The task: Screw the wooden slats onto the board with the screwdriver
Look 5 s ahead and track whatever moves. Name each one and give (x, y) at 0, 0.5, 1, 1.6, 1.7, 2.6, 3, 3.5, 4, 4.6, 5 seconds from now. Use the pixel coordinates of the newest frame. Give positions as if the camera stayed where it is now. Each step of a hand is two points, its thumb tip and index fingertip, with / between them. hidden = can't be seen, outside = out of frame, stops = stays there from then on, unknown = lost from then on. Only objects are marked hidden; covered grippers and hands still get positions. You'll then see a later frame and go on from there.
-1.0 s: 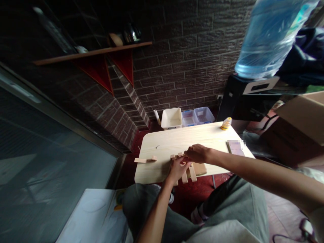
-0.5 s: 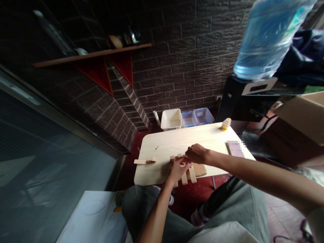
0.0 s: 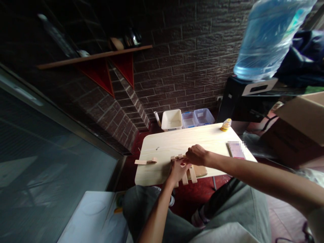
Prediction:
left hand: (190, 163)/(192, 161) (190, 164)/(191, 160) (189, 164)/(191, 161) (191, 165)/(191, 164) (191, 165)/(191, 165) (190, 165)/(191, 163) (191, 173)/(191, 166) (190, 183)/(191, 177) (191, 183)/(191, 177) (186, 184)/(178, 166) (185, 185)/(175, 167)

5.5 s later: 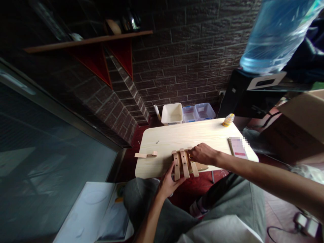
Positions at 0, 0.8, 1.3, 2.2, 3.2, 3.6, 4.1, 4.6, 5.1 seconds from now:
yellow and black screwdriver: (191, 155) (192, 154) (191, 153) (190, 151) (204, 165) (206, 163) (213, 160) (213, 160) (211, 157)
left hand: (183, 180)/(174, 161) (183, 179)/(174, 161) (183, 179)/(174, 161) (183, 179)/(175, 163) (189, 175)/(185, 166) (186, 174)/(183, 165) (188, 175)/(189, 172) (168, 165)/(161, 160) unknown
right hand: (190, 159)/(191, 155) (190, 159)/(191, 155) (190, 159)/(194, 155) (192, 152)/(197, 151) (203, 172)/(200, 170) (203, 170)/(201, 168) (209, 167)/(206, 164) (208, 166)/(207, 167) (204, 160)/(202, 153)

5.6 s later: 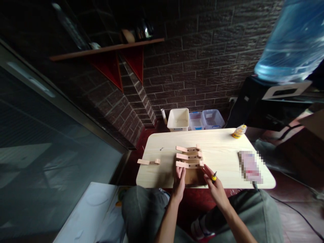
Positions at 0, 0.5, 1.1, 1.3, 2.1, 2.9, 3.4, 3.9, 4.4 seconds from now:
yellow and black screwdriver: (214, 178) (219, 165) (218, 164) (220, 166) stops
angled wooden slat: (149, 162) (149, 162) (149, 162) (148, 162) (193, 170) (192, 188) (192, 186) (190, 170) (191, 172)
left hand: (183, 169)/(182, 163) (174, 177)/(175, 172) (157, 161)/(153, 158) (159, 161)/(159, 161) (199, 199)/(203, 194) (184, 181)/(182, 177) (189, 188)/(188, 181) (188, 172)/(187, 168) (187, 175)/(186, 169)
right hand: (206, 175)/(204, 166) (220, 169)/(217, 168) (218, 168)/(221, 166) (220, 173)/(224, 169) (203, 184)/(197, 181) (205, 198)/(203, 187) (205, 191)/(203, 185) (205, 175)/(202, 166) (205, 177)/(203, 169)

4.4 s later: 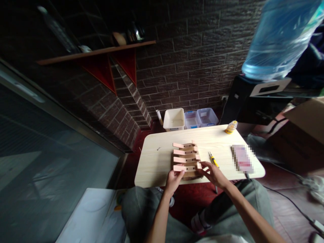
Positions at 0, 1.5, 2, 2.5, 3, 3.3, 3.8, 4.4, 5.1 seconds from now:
left hand: (184, 171)/(183, 166) (189, 180)/(182, 171) (189, 179)/(182, 171) (186, 175)/(182, 168) (185, 175)/(182, 167) (185, 177)/(180, 168) (157, 152)/(157, 150) (158, 149)/(158, 150) (160, 157)/(159, 156)
right hand: (201, 172)/(198, 164) (207, 173)/(203, 164) (206, 176)/(202, 166) (205, 173)/(202, 162) (205, 173)/(203, 163) (207, 173)/(205, 163) (216, 181)/(212, 172) (219, 180)/(215, 175) (220, 177)/(216, 173)

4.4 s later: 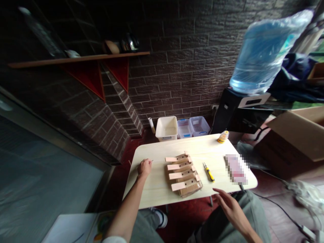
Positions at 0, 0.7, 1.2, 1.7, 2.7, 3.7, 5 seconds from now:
small screw: hidden hidden hidden hidden (197, 204) (195, 200) (189, 202)
left hand: (150, 164)/(150, 164) (153, 175)/(152, 173) (164, 230)/(165, 227) (160, 236)/(160, 229) (194, 206)/(196, 200) (194, 207)/(193, 203) (192, 210)/(188, 199)
right hand: (217, 197)/(212, 191) (218, 195)/(213, 189) (228, 207)/(220, 199) (230, 205)/(224, 198) (203, 207)/(199, 203) (200, 205)/(197, 198) (196, 213)/(190, 203)

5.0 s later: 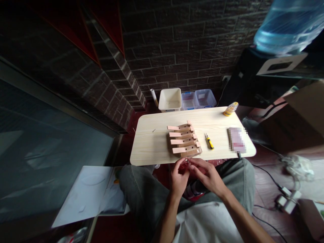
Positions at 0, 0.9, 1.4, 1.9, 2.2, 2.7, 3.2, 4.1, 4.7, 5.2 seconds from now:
yellow and black screwdriver: (210, 142) (210, 142) (214, 149) (211, 155) (210, 159) (210, 156) (213, 142) (212, 140) (210, 137) (209, 136)
small screw: (187, 160) (181, 161) hidden hidden hidden hidden hidden hidden hidden hidden
left hand: (190, 167)/(186, 159) (181, 166)/(181, 161) (163, 152)/(161, 148) (175, 116)/(174, 115) (181, 120)/(179, 120) (180, 123)/(177, 124) (171, 134)/(168, 135) (186, 140)/(186, 138) (196, 136)/(200, 135) (196, 137)/(199, 137)
right hand: (193, 168)/(188, 161) (208, 142)/(212, 140) (215, 147)/(212, 148) unknown

